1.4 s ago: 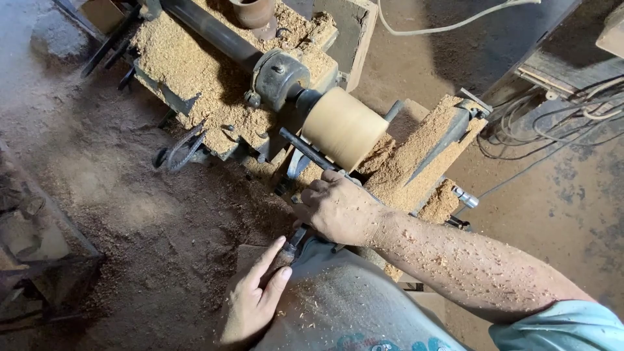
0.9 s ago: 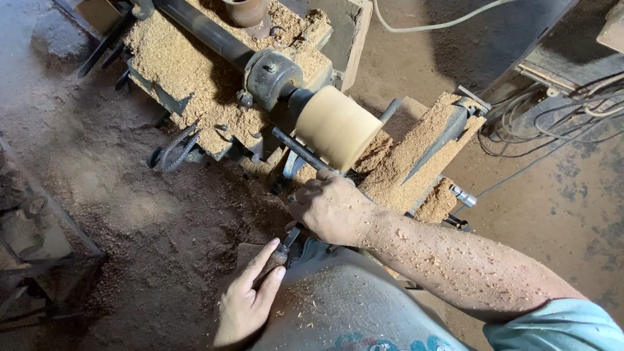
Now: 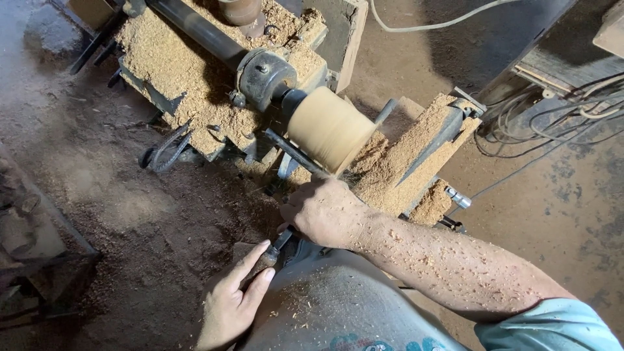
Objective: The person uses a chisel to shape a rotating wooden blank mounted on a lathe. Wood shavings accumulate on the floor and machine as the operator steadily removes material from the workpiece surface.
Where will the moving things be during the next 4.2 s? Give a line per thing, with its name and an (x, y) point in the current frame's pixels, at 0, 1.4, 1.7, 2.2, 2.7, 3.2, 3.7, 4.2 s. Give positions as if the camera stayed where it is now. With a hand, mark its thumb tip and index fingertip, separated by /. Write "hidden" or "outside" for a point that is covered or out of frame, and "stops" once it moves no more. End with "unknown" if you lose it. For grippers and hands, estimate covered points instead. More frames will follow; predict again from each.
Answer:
right hand: (289, 216)/(301, 217) (270, 220)/(290, 209) (266, 217)/(290, 212) (298, 209)/(301, 216) (308, 206)/(311, 216) (295, 209)/(298, 212) (275, 220)/(295, 210) (287, 209)/(298, 214)

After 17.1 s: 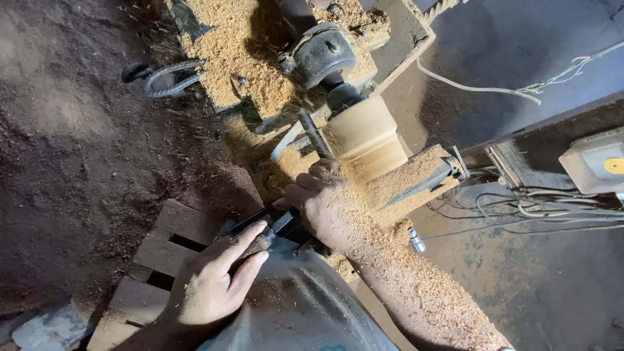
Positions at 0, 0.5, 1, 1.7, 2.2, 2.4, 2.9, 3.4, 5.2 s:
wood-handled turning chisel: (283, 222) (274, 224) (281, 227) (286, 227) (288, 230) (288, 231) (289, 230) (288, 232) (286, 236)
left hand: (261, 256)/(263, 224) (257, 257)/(257, 226) (266, 262)/(273, 228) (269, 260)/(276, 228) stops
right hand: (289, 202)/(288, 198) (289, 188)/(302, 192) (280, 201)/(292, 209) (293, 198)/(298, 206) (283, 207)/(299, 206) (287, 210)/(298, 208) (294, 208)/(302, 211) (286, 211)/(302, 212) (298, 214)/(300, 215)

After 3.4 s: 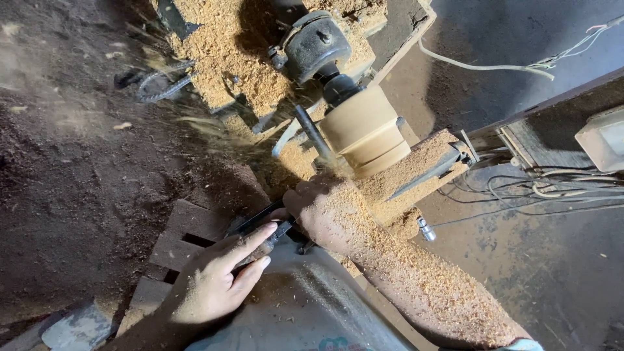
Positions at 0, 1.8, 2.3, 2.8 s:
right hand: (281, 206)/(297, 206) (297, 208)/(298, 208) (271, 214)/(302, 214) (291, 204)/(301, 214)

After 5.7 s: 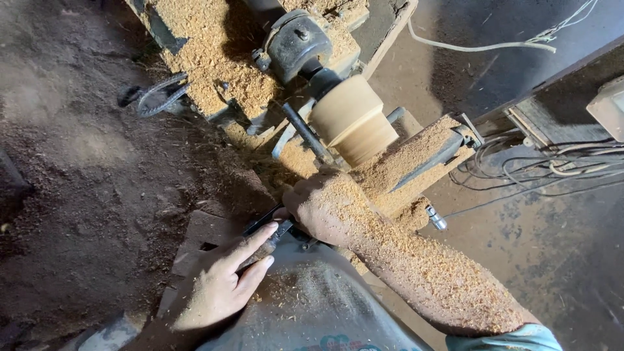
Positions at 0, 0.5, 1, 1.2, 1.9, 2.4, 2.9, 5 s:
wood-handled turning chisel: (284, 227) (285, 228) (286, 226) (286, 227) (289, 216) (304, 213) (291, 212) (287, 200)
left hand: (268, 258)/(274, 227) (270, 261)/(276, 225) (272, 257)/(278, 225) (271, 259)/(277, 225) (267, 251)/(271, 217) (279, 246)/(286, 212) (269, 245)/(275, 212) (275, 229)/(278, 199)
right hand: (305, 195)/(316, 204) (312, 185)/(321, 190) (275, 208)/(302, 206) (275, 208)/(302, 207) (283, 230)/(290, 186) (404, 158)/(432, 135) (424, 132)/(435, 111) (280, 177)/(300, 179)

